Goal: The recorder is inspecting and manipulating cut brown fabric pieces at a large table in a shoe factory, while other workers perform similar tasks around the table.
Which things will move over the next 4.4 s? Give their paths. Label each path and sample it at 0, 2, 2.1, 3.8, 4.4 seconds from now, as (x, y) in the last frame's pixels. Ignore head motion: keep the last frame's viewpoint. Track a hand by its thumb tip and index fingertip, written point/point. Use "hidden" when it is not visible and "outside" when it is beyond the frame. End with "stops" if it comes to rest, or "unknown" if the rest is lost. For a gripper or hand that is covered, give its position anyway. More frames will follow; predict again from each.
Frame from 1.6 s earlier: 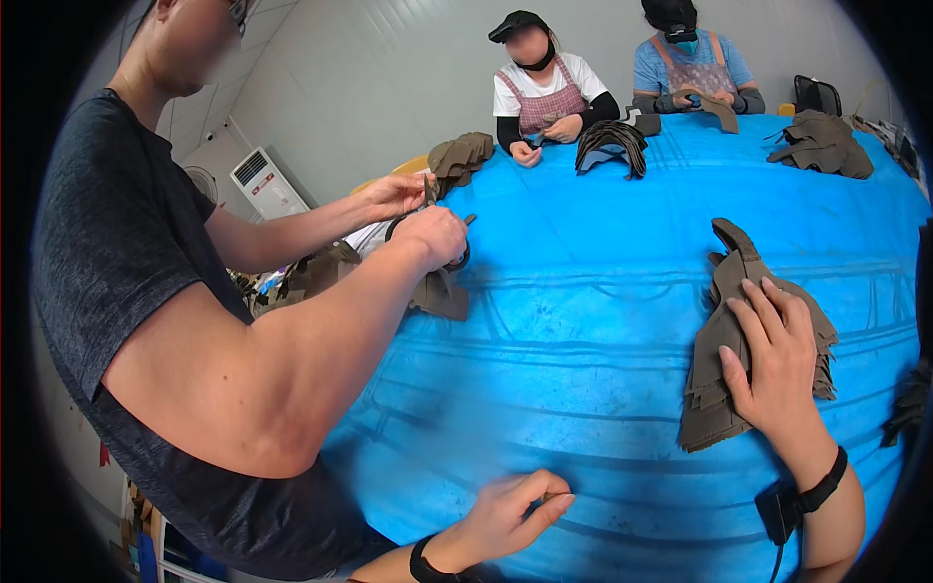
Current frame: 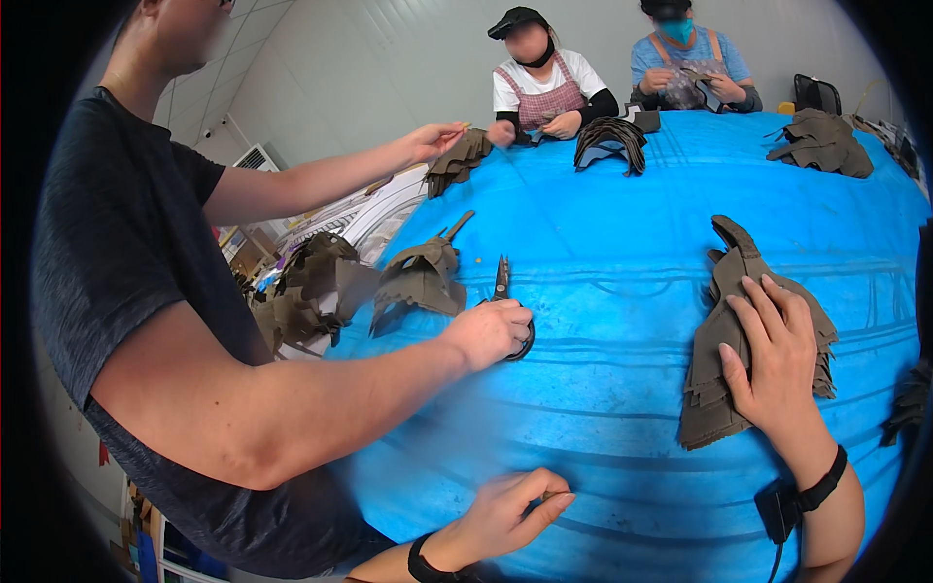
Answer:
left hand: (570, 498)/(561, 496) (441, 480)/(399, 514) (440, 481)/(397, 514) (406, 506)/(420, 507) (499, 493)/(474, 506)

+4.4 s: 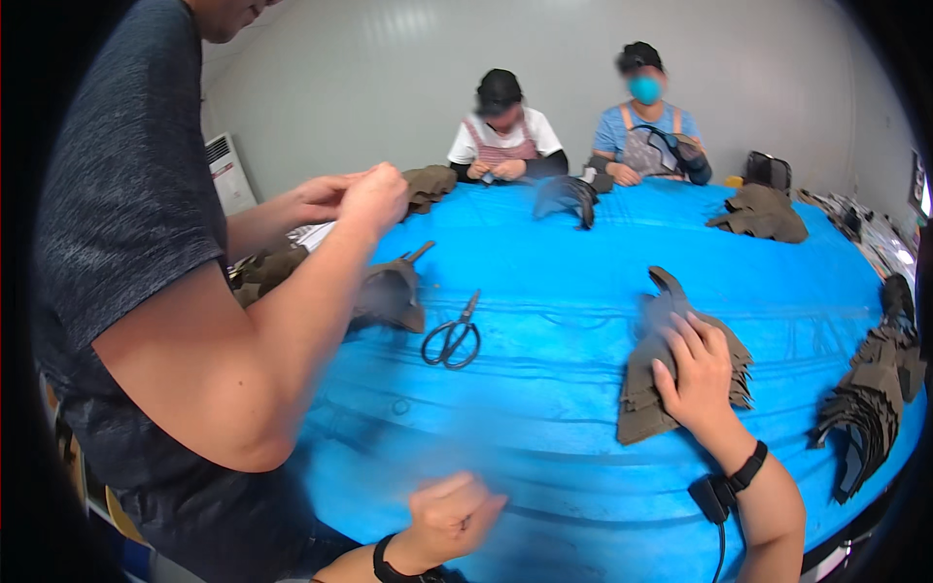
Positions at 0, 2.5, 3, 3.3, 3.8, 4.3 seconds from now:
left hand: (499, 492)/(474, 505) (586, 503)/(553, 512) (586, 505)/(553, 511) (588, 518)/(559, 518) (583, 507)/(549, 509) (584, 505)/(550, 508)
right hand: (657, 363)/(668, 329) (733, 370)/(746, 338) (733, 370)/(746, 337) (735, 372)/(747, 338) (724, 372)/(740, 339) unknown

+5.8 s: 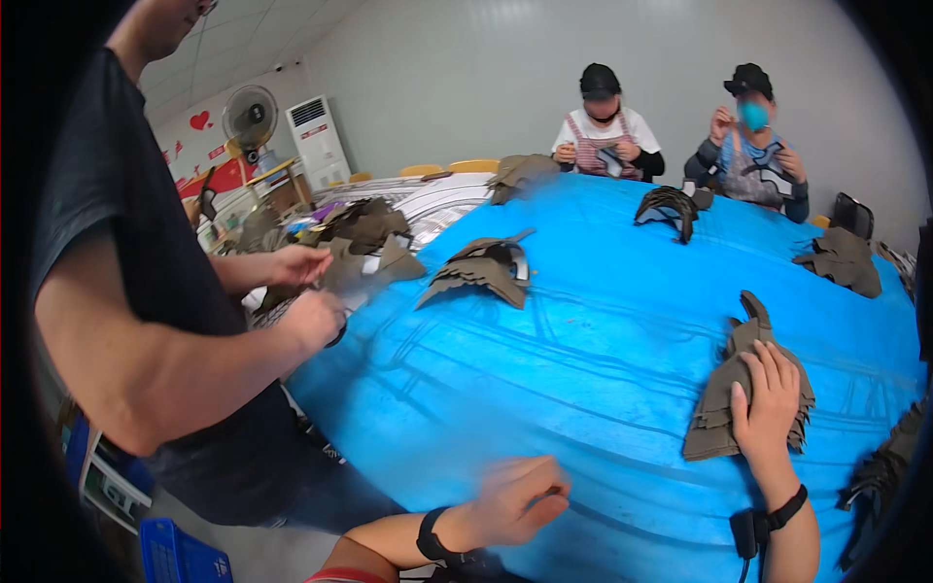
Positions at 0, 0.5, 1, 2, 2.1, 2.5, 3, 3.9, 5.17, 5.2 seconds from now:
small stack of brown fabric pieces: (478, 271) (478, 271) (478, 271) (478, 271) (478, 271) (478, 271) (496, 265) (608, 396) (625, 406) (623, 404)
left hand: (574, 497)/(553, 494) (586, 491)/(565, 495) (523, 470)/(528, 473) (463, 490)/(471, 489) (459, 486)/(469, 487) (471, 405)/(459, 377) (469, 292)/(486, 221) (543, 415)/(557, 408) (548, 422)/(556, 376) (544, 419)/(556, 376)
right hand: (739, 385)/(751, 357) (737, 381)/(747, 354) (746, 392)/(756, 361) (748, 349)/(763, 319) (743, 356)/(759, 321) (560, 491)/(553, 458) (550, 490)/(540, 459) (556, 480)/(558, 439) (681, 434)/(647, 403) (686, 431)/(646, 402)

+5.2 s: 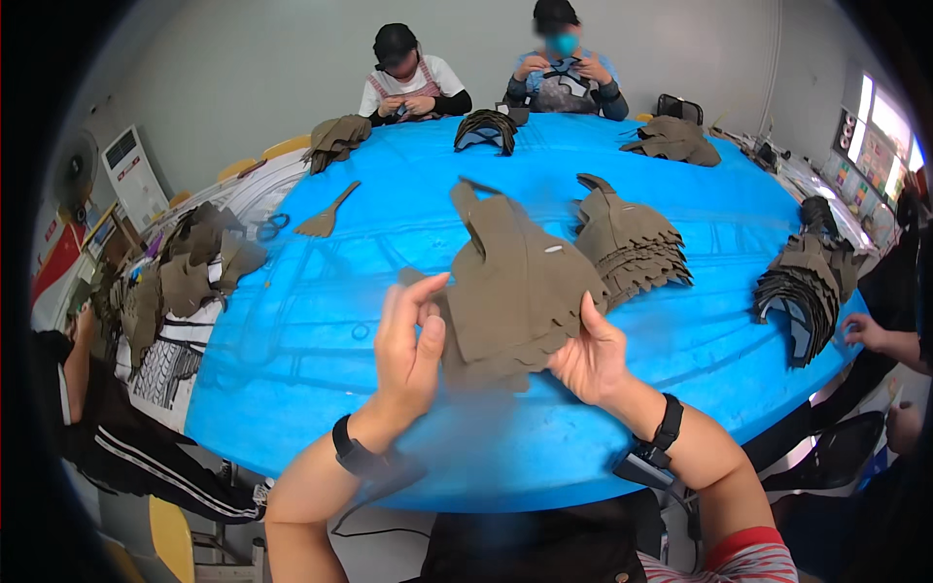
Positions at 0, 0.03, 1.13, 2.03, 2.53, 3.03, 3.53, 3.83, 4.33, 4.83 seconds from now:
small stack of brown fabric pieces: (513, 291) (509, 291) (490, 304) (513, 303) (513, 320) (509, 308) (476, 257) (477, 268) (475, 278) (412, 235)
brown fabric piece with straps: hidden hidden hidden hidden hidden (520, 396) (526, 350) (533, 351) (535, 358) (540, 358)
left hand: (450, 321)/(439, 278) (446, 320)/(439, 278) (439, 323)/(453, 295) (435, 337)/(453, 292) (459, 353)/(475, 323) (518, 343)/(495, 289) (420, 277)/(437, 269) (436, 300)/(441, 282) (455, 326)/(455, 293) (361, 264)/(358, 250)
right hand: (580, 292)/(533, 283) (583, 288)/(532, 282) (574, 298)/(520, 312) (598, 287)/(557, 288) (587, 276)/(538, 292) (538, 306)/(515, 324) (549, 316)/(545, 331) (554, 317)/(548, 328) (531, 320)/(527, 312) (583, 339)/(545, 321)

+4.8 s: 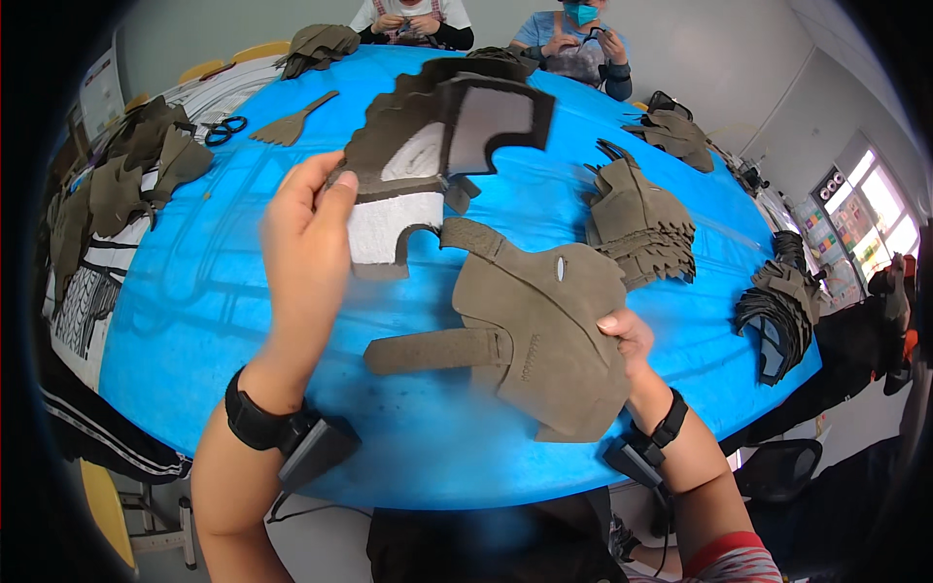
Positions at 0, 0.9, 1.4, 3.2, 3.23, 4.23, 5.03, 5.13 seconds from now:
small stack of brown fabric pieces: (430, 150) (379, 238) stops
brown fabric piece with straps: (542, 332) (540, 328) (544, 338) (554, 356) (554, 357) (557, 348) (550, 343) (547, 343)
left hand: (348, 176)/(344, 157) (452, 257)/(460, 229) (510, 338)/(509, 308) (512, 376)/(535, 363) (514, 378)/(537, 365) (525, 359)/(546, 338) (535, 427)/(568, 419) (532, 398)/(561, 387)
right hand: (599, 320)/(553, 291) (586, 324)/(559, 269) (562, 318)/(537, 307) (553, 338)/(530, 346) (554, 338)/(531, 345) (578, 328)/(524, 342) (575, 329)/(536, 317) (576, 330)/(535, 320)

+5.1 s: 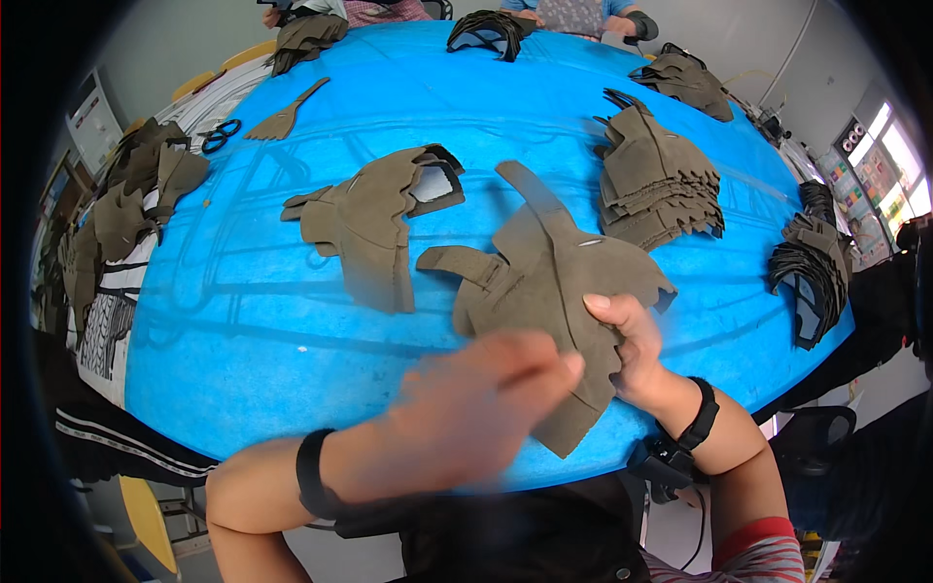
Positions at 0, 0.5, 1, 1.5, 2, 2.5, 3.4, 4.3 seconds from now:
brown fabric piece with straps: (561, 313) (565, 308) (568, 300) (567, 302) (563, 318) (560, 325) (585, 290) (608, 294)
left hand: (543, 377)/(574, 365) (536, 404)/(589, 396) (546, 399)/(581, 390) (549, 416)/(589, 416) (515, 345)/(528, 327) (519, 326)/(533, 309) (518, 394)/(565, 374) (442, 266)/(442, 232)
right hand: (592, 297)/(548, 288) (591, 294)/(550, 285) (598, 288)/(549, 285) (594, 296)/(544, 288) (593, 330)/(531, 306) (593, 355)/(532, 328) (578, 344)/(541, 299) (566, 300)/(556, 269)

